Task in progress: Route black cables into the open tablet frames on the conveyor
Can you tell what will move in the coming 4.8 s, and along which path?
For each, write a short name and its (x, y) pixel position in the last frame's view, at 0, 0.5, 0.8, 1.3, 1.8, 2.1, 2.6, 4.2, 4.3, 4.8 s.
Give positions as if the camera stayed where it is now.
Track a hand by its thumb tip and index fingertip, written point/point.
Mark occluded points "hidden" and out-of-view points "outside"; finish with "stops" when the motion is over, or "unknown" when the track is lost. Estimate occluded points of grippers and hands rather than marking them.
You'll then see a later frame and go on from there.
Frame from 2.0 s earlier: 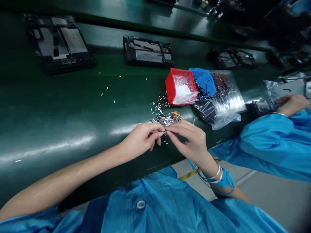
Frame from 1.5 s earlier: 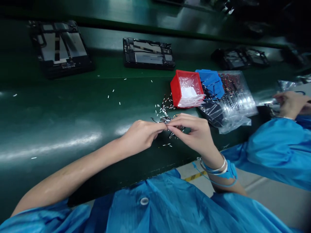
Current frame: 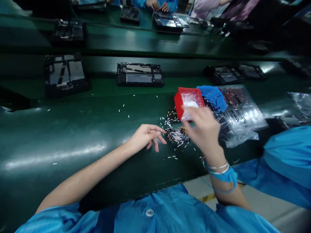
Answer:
open black tablet frame: (140, 74) (139, 72) (137, 95) (133, 140) (135, 141) (135, 141) (135, 141) (135, 141) (135, 141) (125, 97)
thin black cable: (181, 120) (180, 116) (187, 117) (153, 141) (118, 142) (119, 141) (119, 140) (120, 140) (120, 140) (114, 93)
left hand: (161, 133)/(165, 134) (129, 76)/(125, 72) unknown
right hand: (183, 117)/(180, 108) (182, 116)/(179, 114) (187, 116)/(187, 116) (156, 136)/(160, 133) (119, 136)/(120, 135) (121, 134)/(121, 134) (121, 134)/(121, 134) (155, 144)/(158, 140) (153, 152)/(159, 146) (187, 146)/(183, 144)

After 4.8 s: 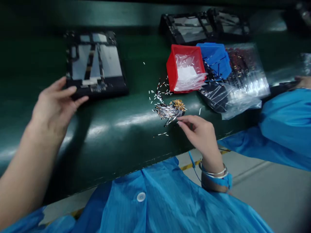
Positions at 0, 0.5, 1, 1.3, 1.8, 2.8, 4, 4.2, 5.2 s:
open black tablet frame: (94, 63) (74, 23) outside stops
open black tablet frame: (187, 28) (187, 28) (187, 28) (187, 28) (187, 28) (187, 28) (145, 22) (140, 29) (125, 116)
thin black cable: hidden (168, 129) (161, 133) (158, 128) (158, 115) (147, 107) (174, 89) (173, 89) (97, 125)
left hand: (75, 89)/(70, 72) (70, 45)/(48, 16) (155, 136)/(159, 134) (156, 129)/(158, 135) (155, 119)/(161, 118) (145, 116)/(155, 91) (132, 35)/(113, 23) (126, 17)/(122, 21) (91, 229)/(103, 223)
right hand: (178, 122)/(174, 120) (171, 128)/(169, 130) (163, 135)/(164, 140) (161, 130)/(160, 132) (161, 116)/(156, 118) (151, 107)/(148, 112) (178, 88)/(174, 91) (178, 88)/(172, 89) (92, 119)/(96, 115)

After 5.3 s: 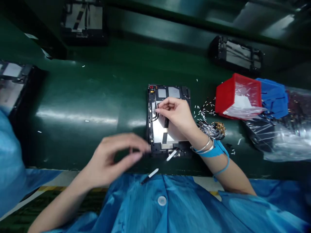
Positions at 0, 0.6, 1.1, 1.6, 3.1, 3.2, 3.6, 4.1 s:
open black tablet frame: (170, 120) (170, 120) (170, 120) (170, 120) (135, 27) (87, 17) stops
thin black cable: (156, 117) (156, 115) (157, 113) (157, 110) hidden hidden hidden hidden
thin black cable: hidden hidden hidden hidden hidden hidden (212, 115) (216, 109)
left hand: (143, 152)/(151, 153) (145, 130)/(149, 122) (154, 133)/(157, 119) (155, 133)/(161, 120) (131, 34)/(117, 22) unknown
right hand: (155, 111)/(158, 109) (158, 108)/(160, 109) (159, 108)/(161, 109) (157, 104)/(158, 105) (212, 114)/(207, 114) (216, 115)/(211, 116) (223, 118)/(214, 117) (238, 106)/(231, 105)

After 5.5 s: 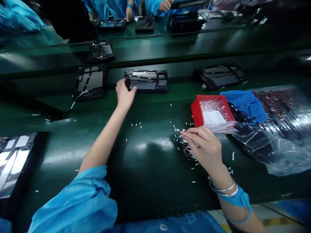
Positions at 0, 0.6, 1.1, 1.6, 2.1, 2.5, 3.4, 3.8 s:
open black tablet frame: (146, 81) (144, 94) (155, 144) stops
thin black cable: (179, 133) (188, 141) (141, 163) (137, 144) (138, 143) (138, 142) (138, 139) (138, 136)
left hand: (136, 89)/(134, 85) (129, 104)/(128, 104) (159, 232)/(166, 216) (128, 163)/(132, 151) (130, 162)/(135, 151) (129, 159)/(133, 150) (134, 161)/(137, 148) (137, 163)/(141, 146)
right hand: (185, 135)/(179, 134) (192, 138)/(190, 143) (141, 155)/(144, 153) (135, 139)/(137, 135) (134, 135)/(138, 135) (136, 133)/(140, 134) (137, 131)/(139, 132) (138, 131)/(139, 132)

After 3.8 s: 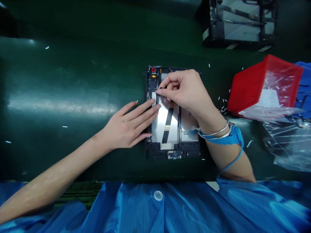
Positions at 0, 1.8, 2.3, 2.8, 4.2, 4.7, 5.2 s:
open black tablet frame: (173, 113) outside outside stops
open black tablet frame: (241, 23) (241, 23) (241, 23) (241, 23) (168, 2) (172, 74) (167, 117)
thin black cable: hidden hidden (213, 114) (225, 116) (246, 101) (302, 130) (236, 161)
left hand: (152, 133)/(161, 113) outside (218, 106)/(204, 114) (223, 118)/(219, 121) outside (171, 110)/(170, 109) (212, 178)/(201, 165)
right hand: (157, 91)/(159, 94) (218, 111)/(207, 110) (231, 117)/(215, 122) (232, 119)/(222, 117) (268, 97)/(260, 99) outside (257, 157)/(247, 151)

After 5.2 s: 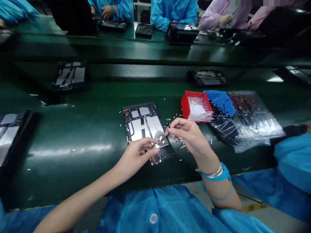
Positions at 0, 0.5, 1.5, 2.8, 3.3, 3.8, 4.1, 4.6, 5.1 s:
open black tablet frame: (147, 132) (147, 132) (149, 135) (147, 139) (147, 139) (147, 139) (147, 139) (132, 127) (115, 75)
thin black cable: (165, 135) (157, 133) (153, 129) (133, 140) (134, 139) (134, 135) (134, 138) (121, 119) hidden
left hand: (159, 148)/(157, 147) (158, 138)/(165, 140) (134, 110)/(137, 105) (131, 160)/(133, 150) (135, 160)/(138, 147) (138, 156)/(141, 143) (131, 149)/(134, 133) (114, 142)/(116, 127) (108, 85)/(103, 78)
right hand: (167, 129)/(170, 130) (159, 137)/(154, 135) (160, 126)/(157, 127) (134, 133)/(135, 133) (134, 131)/(136, 133) (137, 129)/(135, 129) (164, 136)/(167, 134) (165, 131)/(161, 130) (178, 121)/(175, 122)

